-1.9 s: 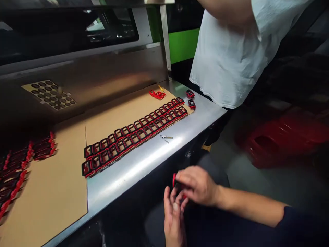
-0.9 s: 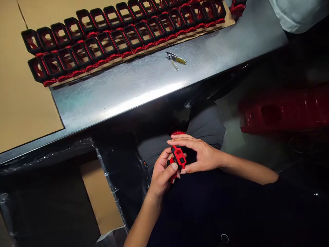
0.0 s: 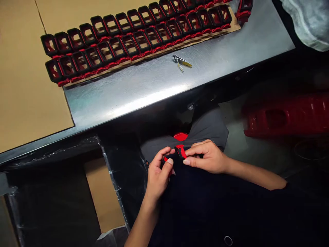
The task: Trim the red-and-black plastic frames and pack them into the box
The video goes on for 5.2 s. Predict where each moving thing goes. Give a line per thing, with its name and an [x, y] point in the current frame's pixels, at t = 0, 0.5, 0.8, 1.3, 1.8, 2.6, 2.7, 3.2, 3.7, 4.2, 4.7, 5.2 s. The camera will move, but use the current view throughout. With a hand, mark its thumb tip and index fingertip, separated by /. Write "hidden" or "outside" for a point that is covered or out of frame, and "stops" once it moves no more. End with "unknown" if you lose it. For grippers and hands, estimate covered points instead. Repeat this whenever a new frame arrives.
red-and-black plastic frame: [179, 152] [177, 155] [178, 158] [183, 162] [184, 162] [182, 163] [183, 163] [177, 168] [179, 168] [180, 165] [176, 167] [177, 164]
red-and-black plastic frame: [168, 163] [171, 168] [171, 169] [175, 172] [173, 173] [172, 179] [172, 180] [170, 174] [175, 187] [177, 175] [170, 176] [172, 173]
left hand: [174, 158]/[171, 148] [189, 169]/[171, 146] [186, 168]/[170, 148] [188, 172]/[173, 151] [187, 173]/[168, 156] [172, 162]/[178, 157] [173, 165]/[177, 154] [186, 184]/[174, 154] [168, 160]/[189, 168] [191, 176]/[172, 152] [190, 177]/[168, 155] [190, 174]/[170, 152]
right hand: [183, 162]/[181, 161] [183, 169]/[181, 168] [187, 167]/[181, 165] [185, 157]/[184, 160] [189, 159]/[184, 159] [186, 175]/[185, 171] [187, 173]/[185, 171] [185, 168]/[180, 171] [182, 164]/[179, 163] [184, 162]/[183, 164] [184, 156]/[181, 159] [182, 170]/[181, 168]

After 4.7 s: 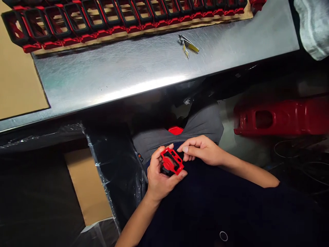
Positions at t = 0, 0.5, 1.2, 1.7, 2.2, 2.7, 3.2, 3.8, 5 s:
red-and-black plastic frame: [172, 161] [174, 158] [164, 156] [182, 158] [179, 159] [178, 159] [174, 159] [157, 162] [142, 162]
red-and-black plastic frame: [166, 169] [168, 167] [156, 166] [171, 165] [169, 164] [168, 165] [165, 164] [152, 171] [137, 175]
metal nail clipper with yellow lever: [188, 45] [188, 45] [202, 67] [196, 159] [192, 160] [191, 160] [186, 165] [198, 75] [199, 53]
left hand: [186, 171]/[165, 148] [186, 168]/[166, 145] [178, 168]/[155, 139] [194, 179]/[177, 145] [192, 178]/[175, 145] [188, 172]/[173, 147] [186, 174]/[169, 145] [172, 179]/[149, 154] [162, 172]/[127, 153]
right hand: [181, 150]/[178, 153] [179, 164]/[177, 162] [193, 75]/[192, 70] [193, 171]/[193, 168] [191, 172]/[191, 168] [189, 173]/[190, 169] [188, 171]/[192, 172] [194, 83]/[204, 84] [209, 44]/[208, 40]

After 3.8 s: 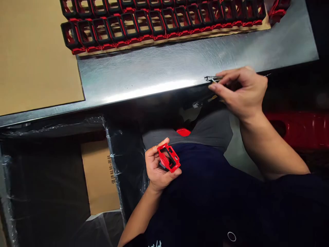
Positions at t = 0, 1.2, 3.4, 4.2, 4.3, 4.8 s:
red-and-black plastic frame: [169, 157] [156, 155] [83, 151] hidden hidden hidden
red-and-black plastic frame: [163, 165] [150, 167] hidden [23, 183] [69, 170] [193, 143]
metal nail clipper with yellow lever: [213, 80] [215, 60] hidden [213, 60] [210, 59] [210, 59]
left hand: [182, 175]/[161, 149] [173, 168]/[143, 146] [85, 153]/[85, 159] [4, 169]/[19, 165] [53, 157]/[63, 152] [183, 130]/[192, 131]
right hand: [209, 87]/[218, 88] [225, 52]/[225, 48] unknown

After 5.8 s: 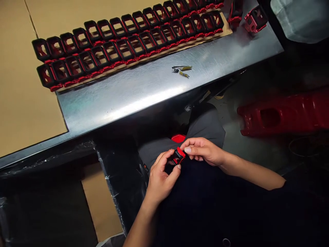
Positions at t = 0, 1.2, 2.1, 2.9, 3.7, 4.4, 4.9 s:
red-and-black plastic frame: [177, 156] [171, 163] [178, 160] [180, 162] [180, 167] [180, 165] [178, 166]
metal nail clipper with yellow lever: [182, 70] [183, 69] [198, 161] [188, 168] [193, 167] [193, 166] [191, 166]
left hand: [178, 165]/[176, 151] [177, 169]/[161, 151] [184, 170]/[170, 147] [189, 175]/[174, 150] [194, 182]/[173, 150] stops
right hand: [183, 149]/[182, 152] [185, 73]/[188, 64] [201, 163]/[193, 153] [185, 178]/[182, 169] [195, 176]/[193, 176] [194, 177]/[193, 175] [191, 175]/[189, 175]

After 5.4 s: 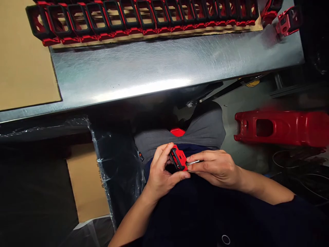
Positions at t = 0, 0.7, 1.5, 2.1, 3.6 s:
red-and-black plastic frame: [178, 158] [156, 162] [174, 160] [177, 160] [173, 155]
metal nail clipper with yellow lever: [193, 163] [209, 50] [192, 154] [193, 161] [184, 163]
left hand: [191, 176]/[175, 142] [170, 178]/[149, 150] [185, 171]/[167, 143] [189, 173]/[171, 142] [186, 174]/[164, 141]
right hand: [193, 170]/[188, 171] [206, 57]/[211, 46] [198, 160]/[191, 162] [193, 172]/[189, 172] [187, 169]/[182, 168]

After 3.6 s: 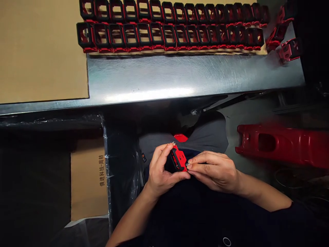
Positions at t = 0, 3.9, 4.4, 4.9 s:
metal nail clipper with yellow lever: [189, 165] hidden hidden [215, 74]
left hand: [189, 177]/[173, 143] [82, 147]/[74, 149] unknown

